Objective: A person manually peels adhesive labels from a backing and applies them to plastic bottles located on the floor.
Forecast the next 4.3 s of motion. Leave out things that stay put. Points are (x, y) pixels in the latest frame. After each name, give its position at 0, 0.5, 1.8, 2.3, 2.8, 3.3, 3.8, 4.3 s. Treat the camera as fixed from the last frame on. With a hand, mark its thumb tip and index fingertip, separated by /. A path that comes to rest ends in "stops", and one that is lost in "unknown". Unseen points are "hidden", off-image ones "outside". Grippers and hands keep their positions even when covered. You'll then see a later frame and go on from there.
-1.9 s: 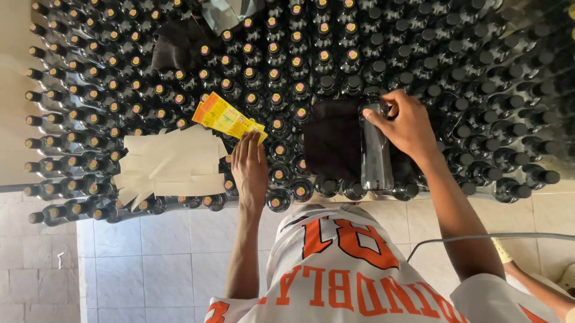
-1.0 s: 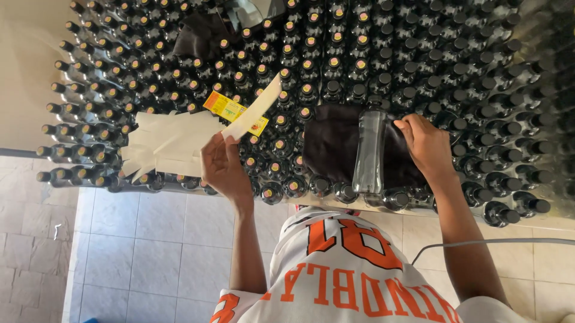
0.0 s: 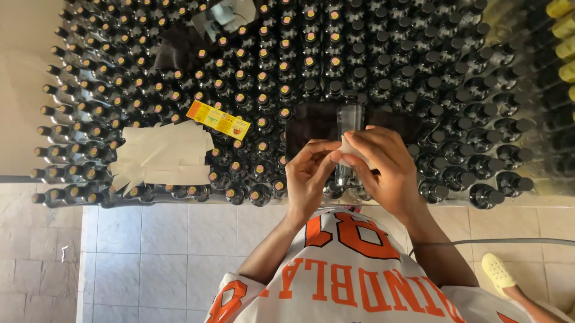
yellow adhesive label: (352, 146) (372, 163) (352, 148) (308, 150) (332, 124) (333, 135) (337, 135) (352, 156)
white backing paper strip: (352, 146) (371, 164) (327, 171) (280, 155) (169, 152) (161, 146) (161, 146) hidden
left hand: (340, 155)/(339, 143) (357, 150)/(362, 141) (335, 172)/(340, 148) (257, 158)/(273, 157) (131, 161)/(135, 158) (261, 162)/(258, 157) (320, 146)/(324, 136) (329, 155)/(331, 154)
right hand: (344, 155)/(346, 135) (384, 146)/(387, 142) (326, 169)/(323, 162) (325, 148)/(320, 143) (358, 129)/(358, 127) (359, 142)/(360, 140) (348, 180)/(337, 154) (370, 176)/(366, 160)

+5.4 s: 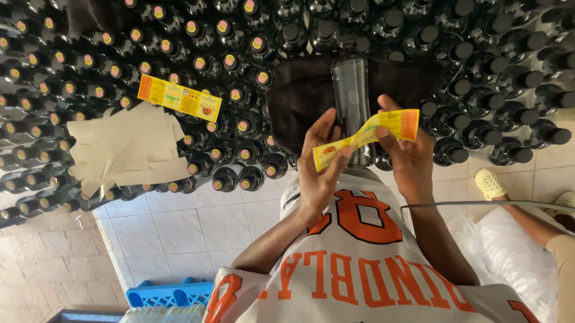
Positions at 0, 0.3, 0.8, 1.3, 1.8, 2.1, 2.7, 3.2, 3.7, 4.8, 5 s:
yellow adhesive label: (366, 135) (355, 133) (363, 134) (357, 130) (357, 119) (357, 119) (358, 118) (359, 101) stops
left hand: (350, 150)/(339, 124) (337, 139)/(331, 111) (356, 152)/(338, 113) (332, 135)/(317, 106) (333, 119)/(324, 93) (333, 121)/(329, 100) (335, 120)/(324, 95) (333, 103)/(323, 82) stops
right hand: (377, 129)/(380, 103) (367, 137)/(368, 110) (367, 127)/(369, 115) (367, 127)/(371, 119) (369, 119)/(372, 110) (364, 114)/(372, 106) (368, 116)/(371, 111) (369, 96)/(377, 101) stops

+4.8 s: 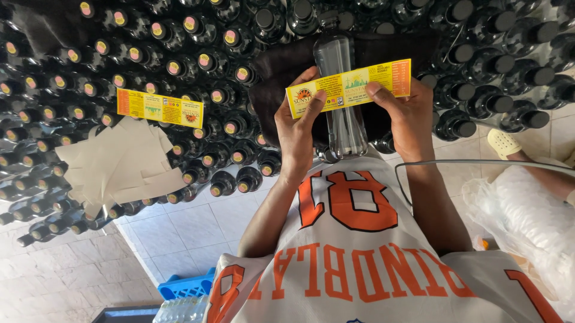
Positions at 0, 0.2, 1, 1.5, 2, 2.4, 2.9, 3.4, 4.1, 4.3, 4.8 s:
yellow adhesive label: (349, 88) (349, 88) (348, 89) (347, 89) (342, 90) (344, 89) (341, 87) stops
left hand: (322, 94)/(311, 71) (324, 95)/(311, 71) (323, 95)/(311, 72) (322, 93)/(311, 72) (323, 92)/(310, 70) (326, 92)/(314, 72) (323, 90)/(312, 70) (331, 89)/(317, 72) (334, 101)/(323, 84) (333, 101)/(323, 85) (330, 98)/(320, 81)
right hand: (361, 85)/(367, 84) (362, 85)/(369, 85) (359, 85)/(366, 85) (359, 85)/(363, 84) (359, 87)/(361, 81) (359, 92)/(362, 87) (360, 94)/(362, 89) (358, 99)/(361, 88) (357, 86)/(352, 76) stops

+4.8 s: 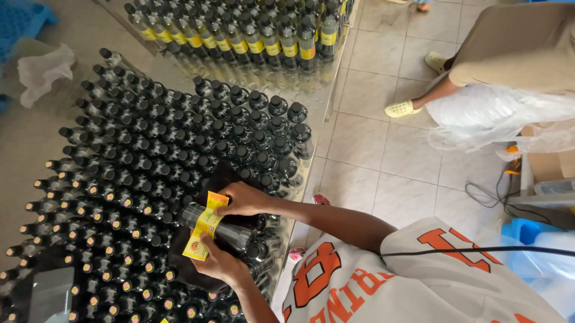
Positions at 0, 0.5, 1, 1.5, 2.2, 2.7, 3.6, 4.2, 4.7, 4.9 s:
clear plastic bottle with black cap: (214, 227) (214, 227) (214, 227) (214, 227) (214, 227) (205, 221) (210, 188) (188, 251) (199, 276) (198, 278)
yellow adhesive label: (206, 225) (205, 225) (205, 223) (205, 226) (204, 225) (203, 219) (228, 198) (219, 251) (232, 272) (229, 274)
left hand: (203, 235)/(196, 234) (201, 233)/(196, 234) (204, 230)/(199, 230) (204, 234)/(201, 239) (201, 230)/(196, 234) (193, 232)/(181, 236) (168, 250)/(140, 265) (166, 286)/(170, 276) (191, 293)/(193, 280) (182, 300)/(180, 279)
right hand: (215, 212)/(216, 211) (214, 212)/(216, 210) (215, 210)/(214, 208) (215, 213)/(215, 211) (214, 211)/(219, 210) (207, 211)/(220, 207) (248, 232)/(222, 204) (219, 260)/(198, 233) (223, 289)/(197, 251) (216, 288)/(192, 255)

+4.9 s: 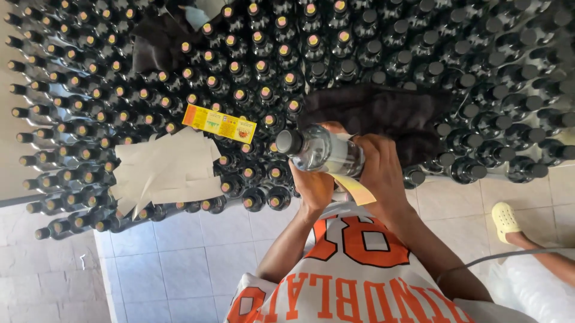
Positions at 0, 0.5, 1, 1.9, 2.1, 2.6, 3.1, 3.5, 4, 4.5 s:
clear plastic bottle with black cap: (325, 153) (318, 140) (337, 128) (367, 127) (364, 128) (378, 123) (391, 118) (392, 123) (388, 127) (413, 125)
yellow adhesive label: (351, 187) (339, 166) (350, 131) (368, 144) (362, 139) (375, 132) (389, 128) (389, 129) (387, 134) (408, 130)
left hand: (297, 147)/(315, 134) (291, 131)/(343, 127) (330, 137)/(318, 102) (378, 153)/(347, 107) (365, 138)/(342, 102) (396, 131)/(374, 92) (411, 133)/(399, 96) (419, 142)/(402, 105) (403, 126)/(397, 100) (476, 149)/(457, 110)
right hand: (327, 177)/(355, 139) (326, 183)/(348, 147) (345, 176)/(345, 140) (374, 176)/(396, 131) (371, 176)/(398, 130) (382, 164)/(416, 128) (402, 159)/(442, 131) (403, 158)/(440, 135) (402, 162)/(426, 143) (428, 157)/(466, 144)

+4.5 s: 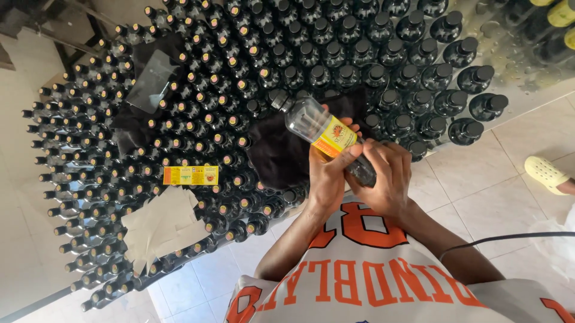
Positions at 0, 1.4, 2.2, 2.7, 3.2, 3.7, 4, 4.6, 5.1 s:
clear plastic bottle with black cap: (327, 135) outside outside outside outside outside outside hidden hidden
yellow adhesive label: (334, 138) (543, 152) outside outside outside outside outside hidden hidden
clear plastic bottle with black cap: (488, 106) (488, 106) (488, 106) (488, 106) (483, 107) (483, 115) (538, 109) (309, 132) (299, 138)
left hand: (361, 145)/(342, 116) outside (437, 134)/(443, 120) unknown
right hand: (348, 158)/(364, 141) outside outside unknown

